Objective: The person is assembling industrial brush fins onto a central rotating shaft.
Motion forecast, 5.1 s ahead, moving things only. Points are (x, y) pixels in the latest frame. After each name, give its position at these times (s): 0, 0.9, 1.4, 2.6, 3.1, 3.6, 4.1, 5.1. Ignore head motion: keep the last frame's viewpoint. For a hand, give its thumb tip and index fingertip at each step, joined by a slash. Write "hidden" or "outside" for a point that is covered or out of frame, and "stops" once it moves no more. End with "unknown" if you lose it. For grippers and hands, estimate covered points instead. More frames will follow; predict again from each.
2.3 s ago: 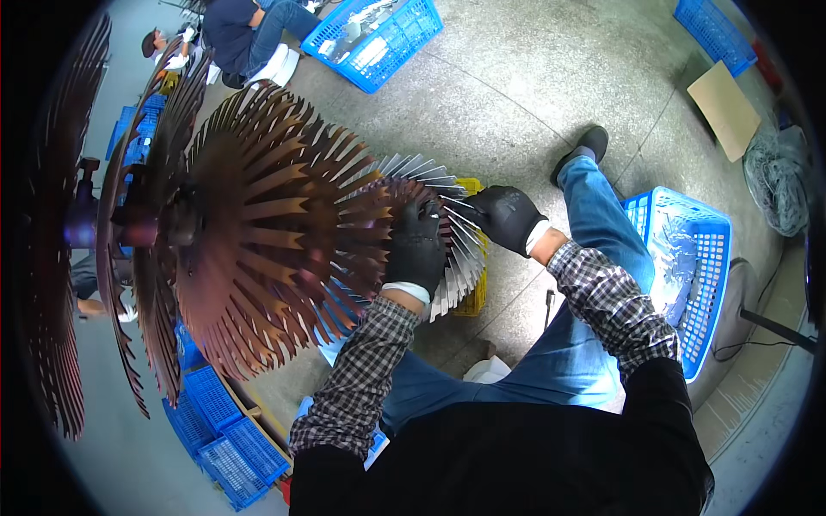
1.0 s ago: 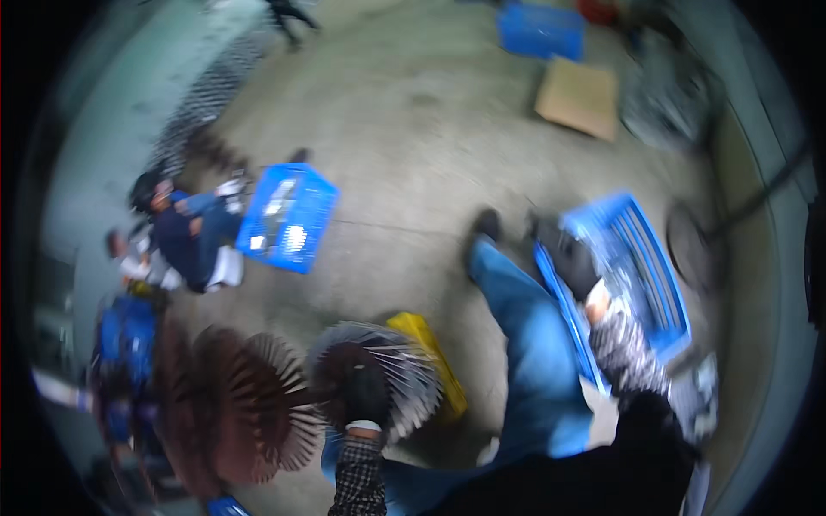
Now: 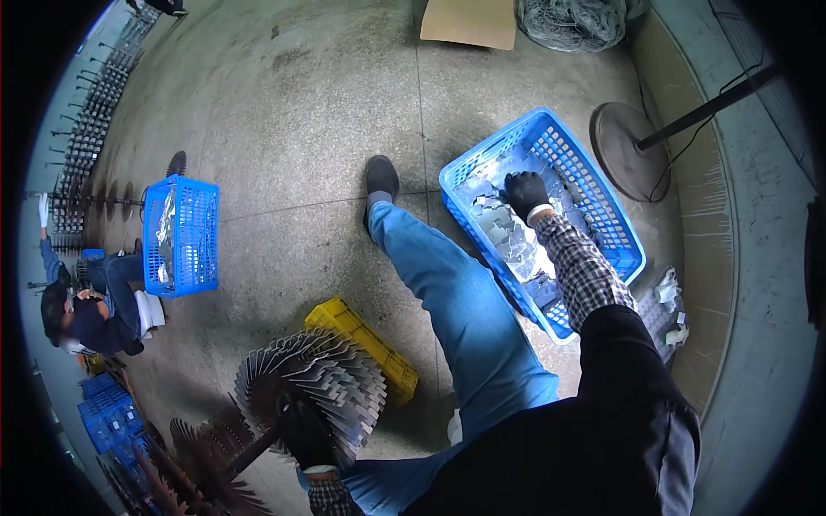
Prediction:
shaft rack with copper-colored finned discs: (239, 458) (219, 470) (215, 468) (204, 464) (214, 474) (243, 486) (246, 485) (232, 489)
small silver metal plate: hidden hidden hidden (360, 392) (328, 355) (304, 353) (309, 358) (304, 359)
left hand: (305, 407)/(293, 395) (324, 391)/(315, 381) (321, 390)/(314, 381) (351, 399)/(375, 403) (328, 418)/(346, 411) (318, 410)/(305, 395) (318, 411)/(303, 396) (313, 397)/(292, 380)
right hand: (505, 190)/(515, 185) (503, 191)/(505, 180) (519, 193)/(518, 192) (390, 415)/(370, 398) (352, 351)/(346, 342) (325, 348)/(315, 341) (329, 355)/(319, 345) (326, 353)/(319, 349)

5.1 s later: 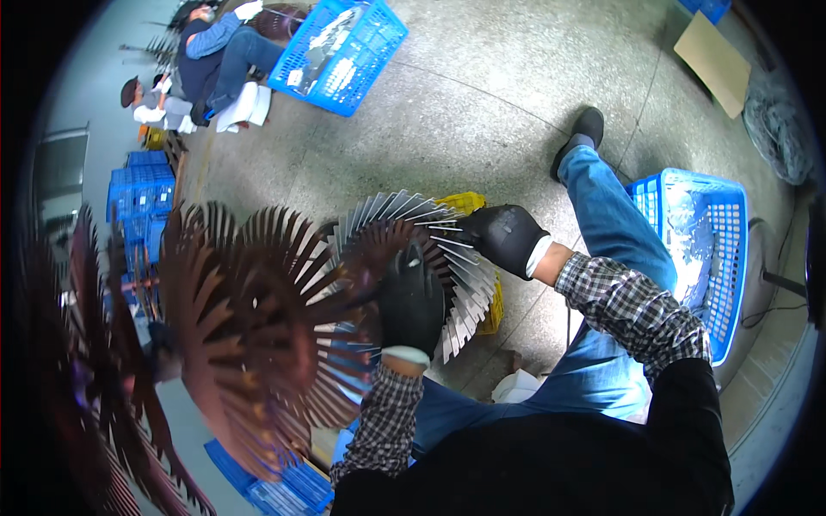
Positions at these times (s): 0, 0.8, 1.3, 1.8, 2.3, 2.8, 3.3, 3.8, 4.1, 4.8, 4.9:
shaft rack with copper-colored finned discs: (265, 329) (241, 300) (238, 300) (236, 327) (325, 358) (325, 358) (325, 358) (283, 385) (307, 363) (286, 282) (278, 295)
T-handle socket wrench: (568, 324) (568, 324) (568, 324) (568, 324) (568, 324) (591, 359) (609, 391) (625, 419) (633, 461) (597, 280) (527, 253)
left hand: (430, 273)/(420, 242) (429, 256)/(429, 233) (427, 259)/(429, 229) (422, 302)/(419, 276) (368, 345)/(380, 339) (356, 366)/(348, 366) (352, 381)/(358, 379) (329, 371)/(329, 348) (271, 394)/(273, 383) (288, 313)/(256, 294) (284, 323)/(251, 305)
right hand: (476, 238)/(469, 230) (477, 227)/(472, 220) (475, 227)/(465, 219) (603, 205)/(594, 191) (661, 377)/(654, 375) (549, 342)/(558, 341) (566, 335)/(567, 341) (615, 356)/(617, 339) (632, 379)/(623, 364) (686, 423)/(662, 399) (648, 410)/(616, 389)

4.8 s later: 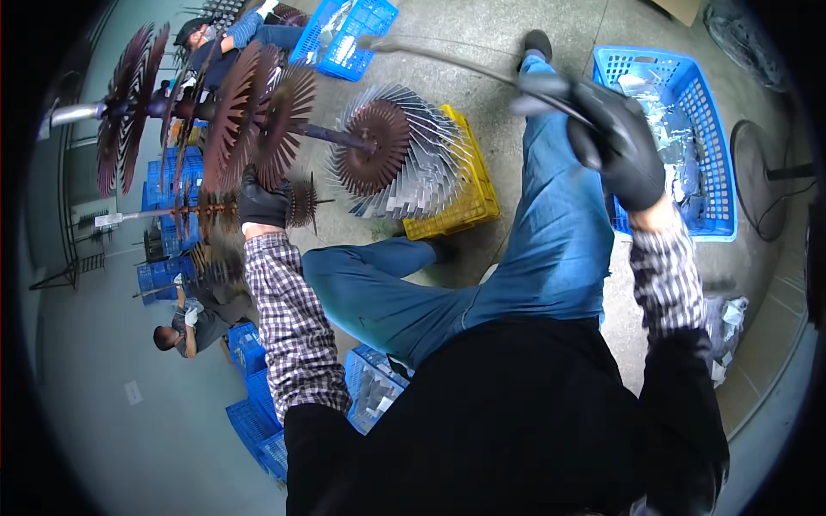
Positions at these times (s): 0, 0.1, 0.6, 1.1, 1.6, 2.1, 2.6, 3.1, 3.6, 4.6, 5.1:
shaft rack with copper-colored finned discs: (277, 124) (270, 128) (270, 131) (258, 138) (271, 130) (270, 132) (272, 108) (273, 100) (259, 102) (260, 118) (241, 132)
T-handle socket wrench: (484, 71) (436, 78) (365, 48) (336, 53) (384, 37) (384, 45) (390, 65) (396, 68) (393, 69) (404, 71) (391, 71)
left hand: (282, 178)/(261, 166) (277, 184)/(256, 171) (277, 190)/(263, 176) (290, 200)/(281, 185) (304, 197)/(301, 186) (322, 194)/(310, 177) (333, 181)/(312, 160) (340, 177)/(319, 159) (327, 171)/(324, 158) (321, 175)/(319, 161) (317, 188)/(311, 168)
right hand: (592, 95)/(541, 85) (500, 69)/(465, 72) outside/(405, 24) outside outside (406, 3)/outside (435, 25)/(425, 18) (443, 31)/(433, 23) (442, 30)/(439, 24) (426, 28)/(441, 37) (423, 20)/(434, 45)

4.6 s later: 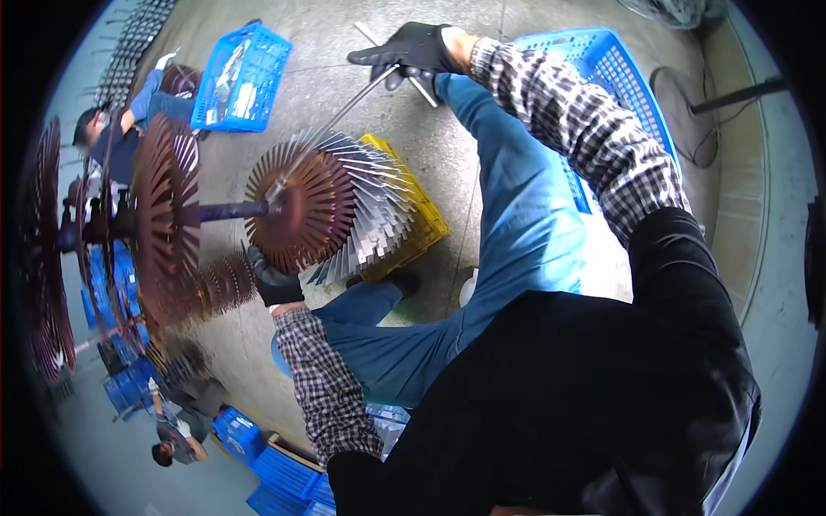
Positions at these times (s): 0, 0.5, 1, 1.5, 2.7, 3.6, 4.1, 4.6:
shaft rack with copper-colored finned discs: (194, 215) (173, 244) (186, 229) (208, 186) (240, 132) (205, 186) (200, 189) (221, 127)
T-handle socket wrench: (338, 119) (334, 114) (339, 126) (347, 123) (371, 95) (351, 123) (342, 120) (363, 103)
left hand: (273, 252)/(265, 237) (271, 265)/(258, 246) (267, 256)/(276, 243) (263, 247)/(275, 224) (308, 236)/(278, 222) (304, 187)/(294, 194) (303, 187)/(291, 199) (311, 178)/(280, 193)
right hand: (367, 69)/(377, 74) (359, 59)/(373, 86) (373, 62)/(392, 87) (386, 56)/(411, 76) (404, 41)/(422, 62) (416, 74)/(398, 63) (388, 53)/(385, 65) (388, 17)/(397, 47)

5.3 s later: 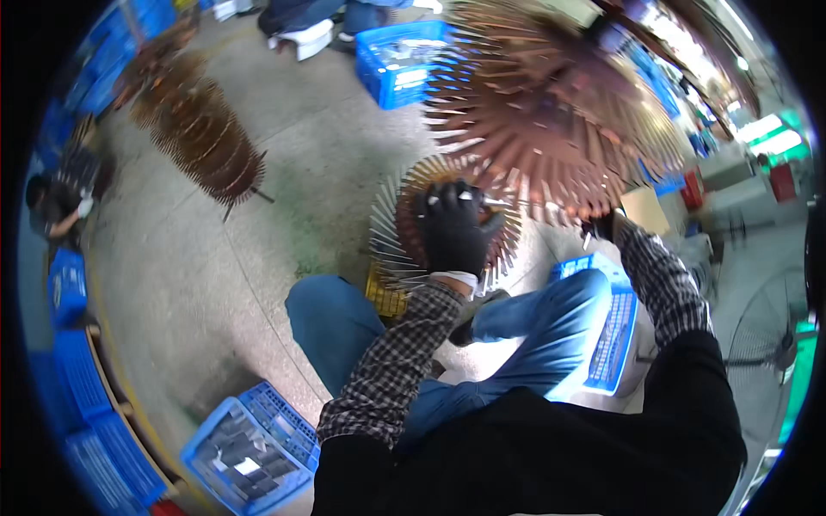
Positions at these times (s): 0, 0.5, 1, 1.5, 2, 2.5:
shaft rack with copper-colored finned discs: (529, 135) (439, 119) (427, 104) (441, 109) (466, 116) (457, 109)
T-handle socket wrench: (587, 230) (515, 195) (522, 177) (548, 134) (530, 120) (553, 100)
left hand: (502, 216)/(473, 196) (473, 207)/(443, 199) (426, 139)/(425, 108) (448, 123)/(440, 107) (470, 138)/(463, 122) (458, 146)/(459, 118)
right hand: (583, 198)/(584, 203) (570, 183)/(555, 199) (578, 177)/(555, 194) (606, 181)/(584, 197) (608, 193)/(594, 186) (627, 121)/(611, 112)

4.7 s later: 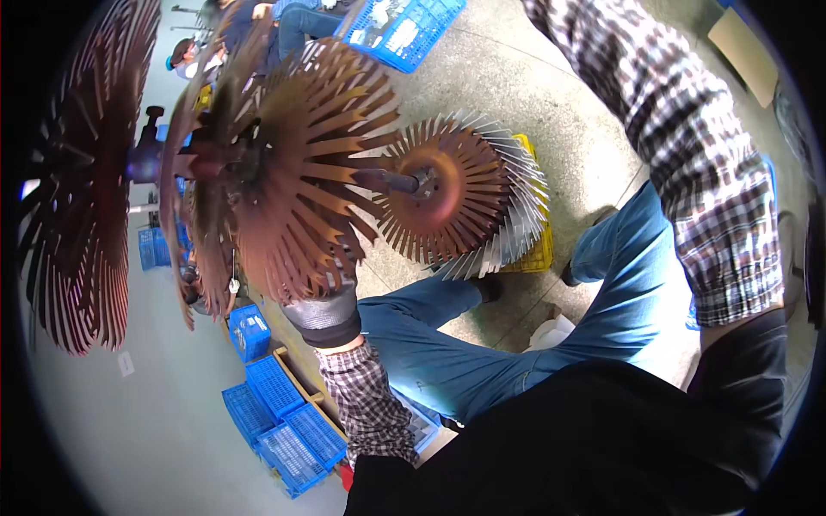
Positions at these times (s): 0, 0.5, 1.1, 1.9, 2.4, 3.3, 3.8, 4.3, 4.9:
shaft rack with copper-colored finned discs: (303, 174) (305, 166) (334, 136) (357, 116) (360, 114) (361, 108) (365, 108) (365, 107) (359, 113)
T-handle socket wrench: hidden outside (511, 8) (517, 90) (518, 105) (519, 113) stops
left hand: (278, 207)/(287, 166) (268, 247)/(281, 209) (291, 231)/(294, 197) (346, 204)/(362, 188) (358, 201)/(371, 184) (370, 202)/(379, 186) stops
right hand: outside outside outside (621, 72)/(593, 39) (622, 88)/(598, 55) (621, 97)/(599, 63) (620, 98)/(600, 66) (616, 89)/(602, 69) (616, 86)/(604, 75)

